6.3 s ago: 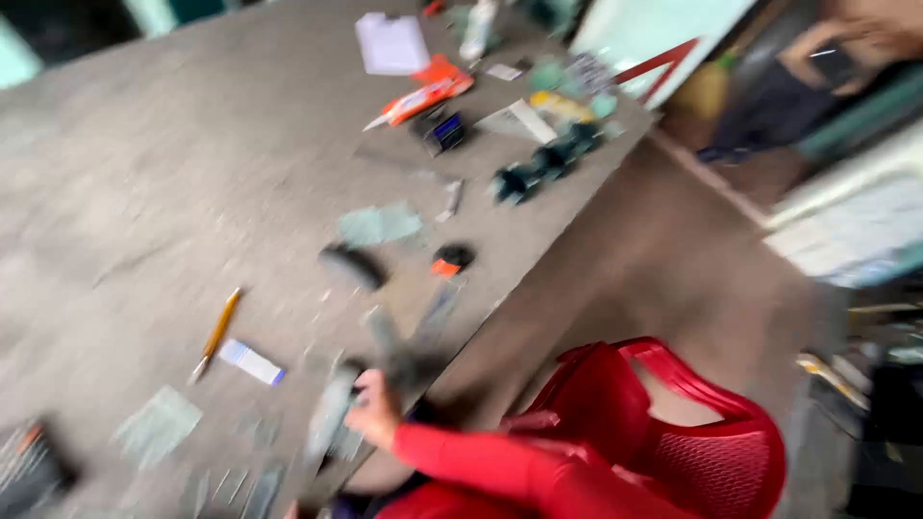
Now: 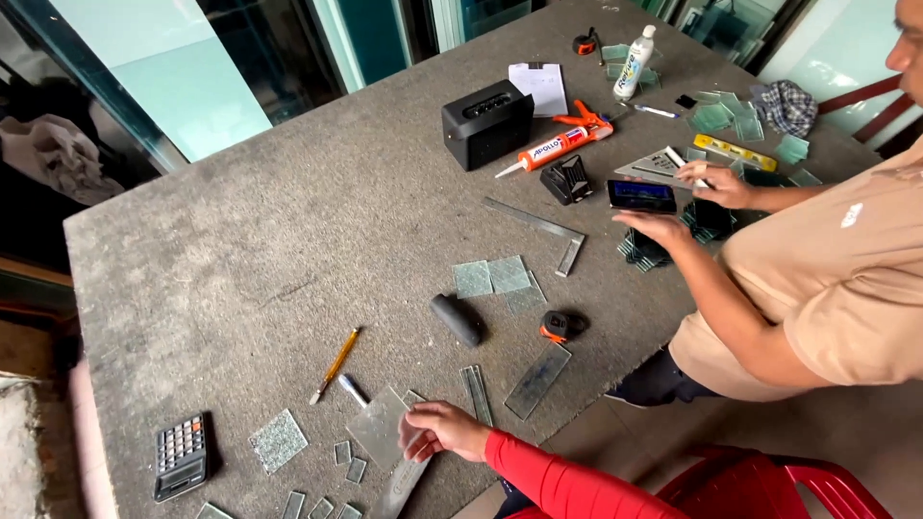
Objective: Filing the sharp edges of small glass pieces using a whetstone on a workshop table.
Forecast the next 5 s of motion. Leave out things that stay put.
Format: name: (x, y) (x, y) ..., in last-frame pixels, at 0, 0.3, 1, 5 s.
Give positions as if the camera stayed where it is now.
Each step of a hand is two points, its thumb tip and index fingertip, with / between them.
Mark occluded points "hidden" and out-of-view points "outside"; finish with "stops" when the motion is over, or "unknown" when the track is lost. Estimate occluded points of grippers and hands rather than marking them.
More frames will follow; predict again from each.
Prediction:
square textured glass piece: (385, 428) (392, 427) (409, 474) (436, 405)
right hand: (405, 416)/(402, 434) (408, 428)/(407, 436) (410, 491)/(417, 489) (714, 216)/(713, 208)

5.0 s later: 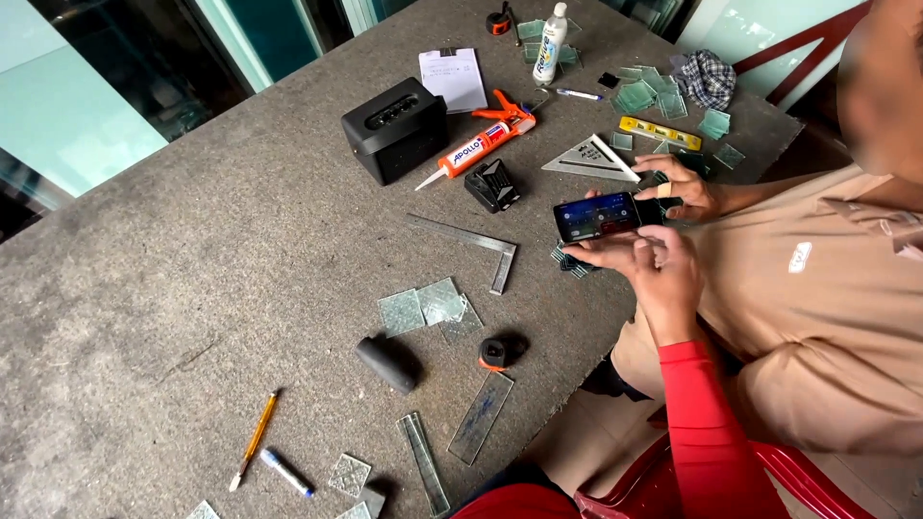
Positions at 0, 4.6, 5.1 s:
right hand: (641, 245)/(640, 234) (636, 194)/(624, 186) (633, 178)/(626, 169)

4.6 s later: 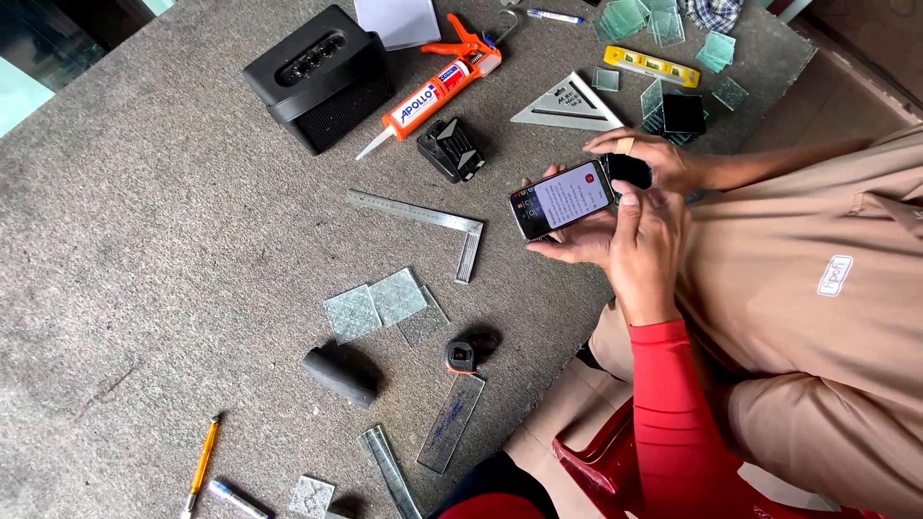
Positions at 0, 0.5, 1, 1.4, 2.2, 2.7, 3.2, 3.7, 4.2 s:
black smartphone: (562, 199) (557, 196) (532, 205) (523, 219) (422, 301) (407, 317) stops
right hand: (628, 197)/(612, 181) (624, 167)/(615, 148) (606, 165)/(560, 179) (597, 181)/(546, 191) (500, 251)/(407, 287) (487, 279)/(405, 306) (483, 282)/(407, 308) stops

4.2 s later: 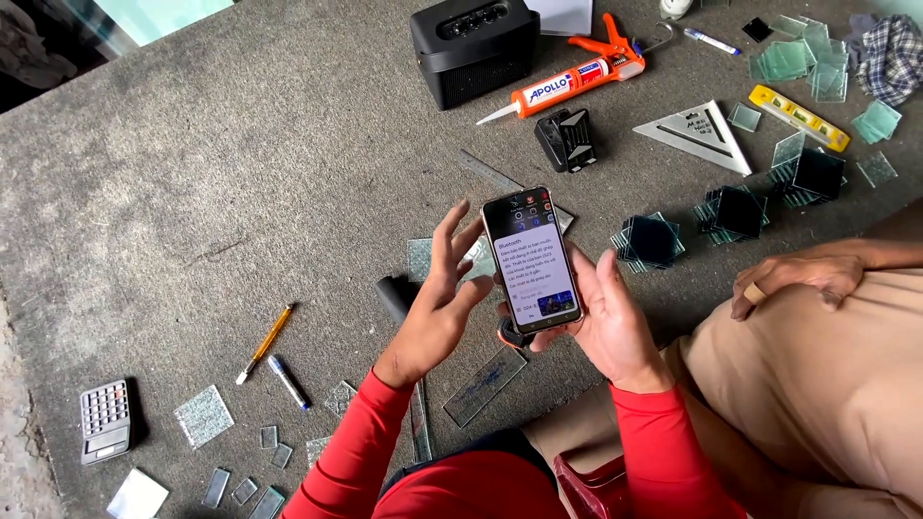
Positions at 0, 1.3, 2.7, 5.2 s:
black smartphone: (531, 259) (570, 254) (584, 252) (576, 277)
left hand: (490, 280)/(471, 197) (442, 477)/(460, 446) (443, 477)/(460, 445) (589, 283)/(591, 290)
right hand: (617, 246)/(526, 248) (615, 256)/(569, 236) (611, 283)/(593, 237) outside/(482, 3)

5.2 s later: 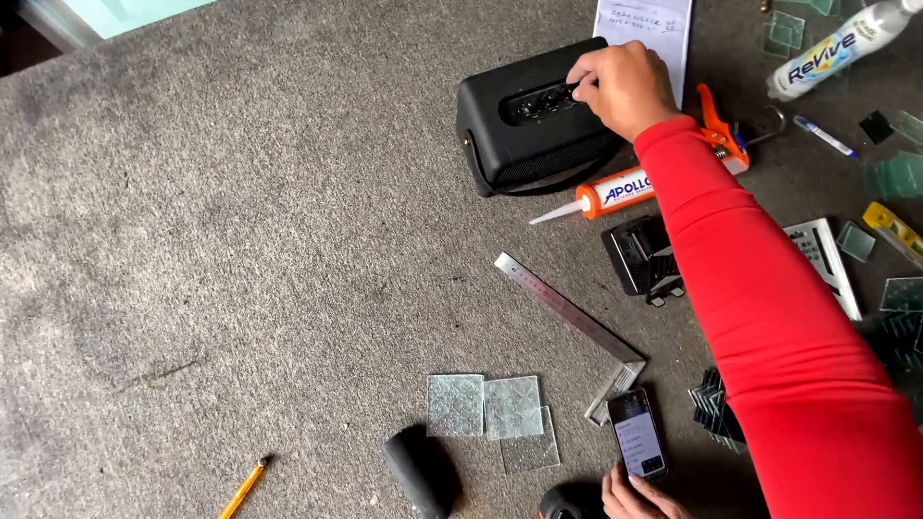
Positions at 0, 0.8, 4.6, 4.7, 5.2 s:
left hand: (661, 454)/(659, 456) (616, 445)/(623, 454) outside outside outside
right hand: (592, 84)/(572, 85) (571, 94)/(572, 87) (510, 305)/(516, 277) (503, 416)/(505, 390) outside

